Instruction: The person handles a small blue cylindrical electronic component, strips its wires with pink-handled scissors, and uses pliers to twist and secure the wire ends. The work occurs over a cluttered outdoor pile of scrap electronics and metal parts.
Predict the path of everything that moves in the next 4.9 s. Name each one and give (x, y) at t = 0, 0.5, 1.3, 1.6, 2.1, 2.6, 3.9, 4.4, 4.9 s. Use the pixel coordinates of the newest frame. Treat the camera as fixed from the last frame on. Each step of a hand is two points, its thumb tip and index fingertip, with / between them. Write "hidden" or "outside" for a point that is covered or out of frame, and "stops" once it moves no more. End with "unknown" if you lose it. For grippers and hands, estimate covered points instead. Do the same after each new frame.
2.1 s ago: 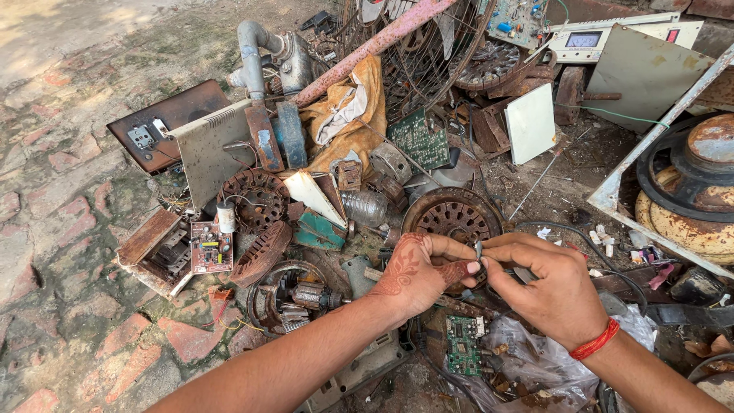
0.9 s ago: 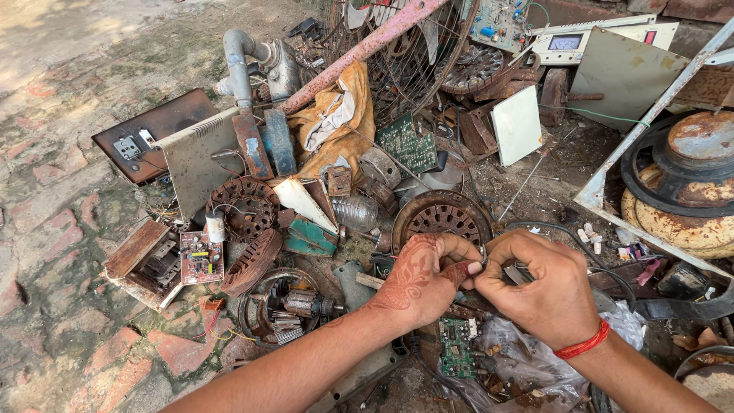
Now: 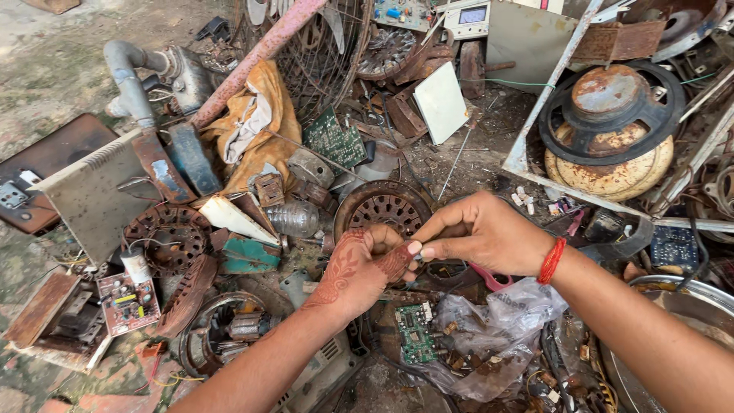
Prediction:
small blue cylindrical component: (416, 256) (418, 241) hidden hidden hidden hidden hidden hidden (353, 216)
pink-handled scissors: (477, 270) (474, 250) (522, 213) (497, 171) (447, 193) (393, 143) (389, 146) (402, 147) (427, 188)
left hand: (419, 244)/(407, 256) (418, 234)/(408, 244) (409, 210)/(411, 211) (396, 187)/(379, 195) (389, 214)/(385, 207) (361, 179)/(354, 200) (363, 184)/(376, 216) (374, 188)/(393, 206) (349, 199)/(374, 204)
right hand: (431, 250)/(419, 244) (494, 290)/(488, 258) (570, 199)/(568, 201) (563, 173)/(532, 155) (487, 193)/(468, 165) (414, 200)/(420, 174) (441, 179)/(394, 185) (442, 210)/(403, 179) (433, 256)/(424, 228)

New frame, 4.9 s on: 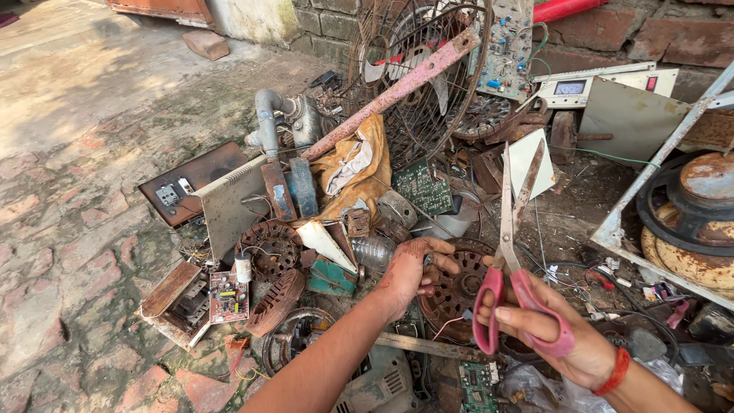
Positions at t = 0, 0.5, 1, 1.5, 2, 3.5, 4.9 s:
small blue cylindrical component: (428, 260) (416, 247) (405, 235) (438, 239) (440, 237) (452, 236) (452, 249)
pink-handled scissors: (507, 247) (490, 302) (490, 304) (487, 291) (487, 286) (498, 286) (498, 287)
left hand: (426, 245)/(448, 253) (400, 220)/(409, 238) (408, 235)/(416, 239) (431, 240)/(437, 244) (437, 237)/(439, 243) (447, 237)/(451, 240) (450, 241)/(453, 245)
right hand: (506, 312)/(497, 284) (488, 338)/(492, 300) (491, 342)/(499, 304) (482, 338)/(499, 289) (478, 333)/(496, 287) (502, 325)/(514, 291) (483, 324)/(512, 275)

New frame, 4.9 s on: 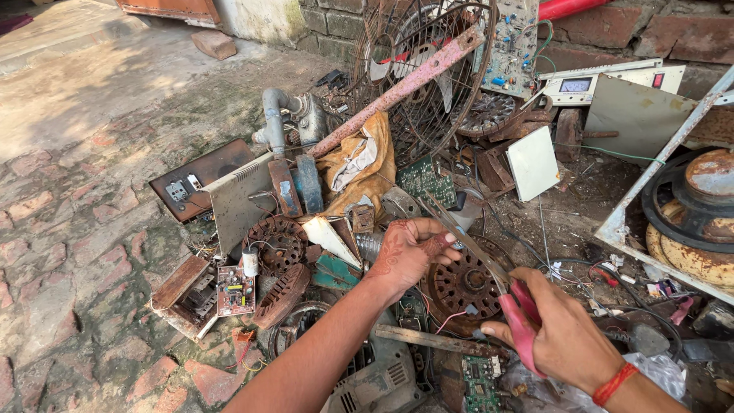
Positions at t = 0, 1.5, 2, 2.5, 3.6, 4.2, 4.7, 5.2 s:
small blue cylindrical component: (455, 242) (450, 244) (440, 267) (455, 274) (462, 294) (463, 291) (524, 291) hidden
pink-handled scissors: (499, 276) (489, 278) (534, 291) (546, 322) stops
left hand: (453, 235)/(456, 239) (444, 239)/(444, 239) (439, 262)/(438, 261) (457, 276)/(455, 273) (462, 292)/(454, 289) (466, 276)/(456, 283) (485, 287)/(474, 284) (492, 240)/(475, 220)
right hand: (485, 316)/(515, 268) (479, 337)/(506, 276) (522, 333)/(552, 300) (480, 306)/(474, 289) (470, 304)/(476, 295) (476, 302)/(477, 288) (538, 297)/(542, 307) unknown

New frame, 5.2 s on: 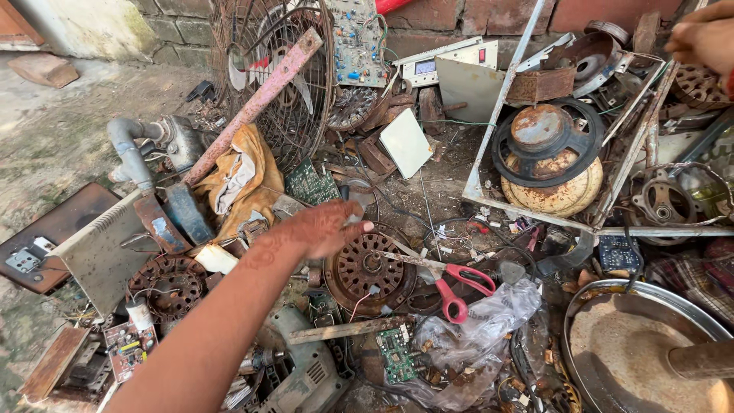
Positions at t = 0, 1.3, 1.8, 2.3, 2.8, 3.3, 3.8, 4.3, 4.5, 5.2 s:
small rusty motor rotor: (303, 230) (303, 230) (303, 230) (307, 190) (296, 228) (312, 218) (318, 214) (291, 224) (292, 222) (288, 229)
left hand: (369, 225)/(357, 209) (258, 228)/(245, 233) (243, 219)/(233, 232) (275, 207)/(275, 209) (264, 228)/(268, 220) (284, 218)/(287, 206) (293, 210)/(282, 223) (256, 220)/(250, 207) (256, 213)/(254, 205) (253, 221)/(250, 212)

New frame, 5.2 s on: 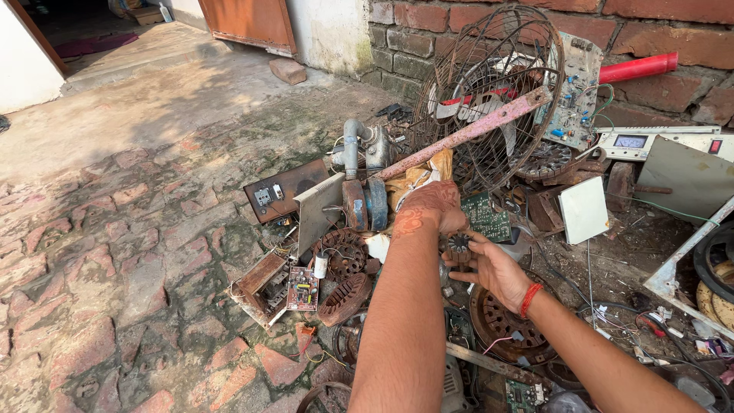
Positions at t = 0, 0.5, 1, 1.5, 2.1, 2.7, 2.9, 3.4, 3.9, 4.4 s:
pink-handled scissors: (600, 358) (600, 358) (600, 358) (600, 358) (586, 338) (600, 296) (577, 282) (499, 286) (489, 297) (493, 300)
small rusty motor rotor: (458, 247) (454, 247) (456, 250) (486, 256) (531, 282) (508, 260) (492, 228) (414, 214) (418, 212) (423, 213)
left hand: (453, 229)/(448, 221) (455, 222)/(443, 219) (458, 223)/(443, 212) (490, 241)/(466, 236) (534, 265)/(518, 254) (508, 237)/(497, 233) (486, 199)/(480, 205) (389, 173)/(405, 180) (398, 173)/(413, 179) (400, 174)/(411, 183)
right hand: (471, 240)/(456, 228) (473, 239)/(449, 231) (482, 235)/(462, 249) (597, 324)/(619, 340) (576, 355)/(584, 337) (593, 288)/(595, 299) (568, 252)/(555, 272) (473, 244)/(468, 257) (455, 251)/(453, 263) (453, 249)/(455, 263)

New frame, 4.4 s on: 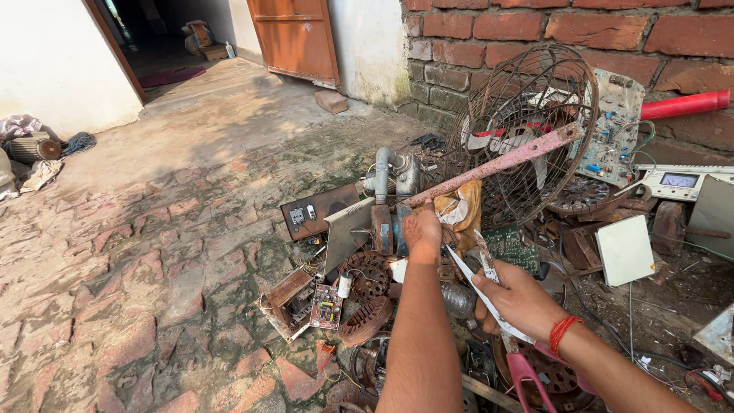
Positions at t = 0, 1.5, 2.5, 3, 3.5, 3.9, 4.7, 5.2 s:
pink-handled scissors: (506, 325) (505, 306) (494, 300) (483, 292) (501, 290) (515, 299) (517, 294) (529, 295)
small rusty motor rotor: (447, 239) (446, 237) (419, 230) (447, 239) (463, 243) (458, 238) (452, 245) (450, 242)
left hand: (426, 200)/(437, 209) (425, 195)/(434, 207) (365, 202)/(395, 201) (395, 199)/(422, 207) (449, 224)/(459, 219) (445, 213)/(456, 218) (416, 203)/(452, 221) (415, 199)/(456, 221)
right hand: (473, 275)/(475, 289) (475, 277)/(482, 277) (464, 273)/(476, 282) (457, 256)/(465, 254) (480, 247)/(481, 254) (485, 256)/(490, 278) (486, 260)/(493, 280) (499, 257)/(505, 279)

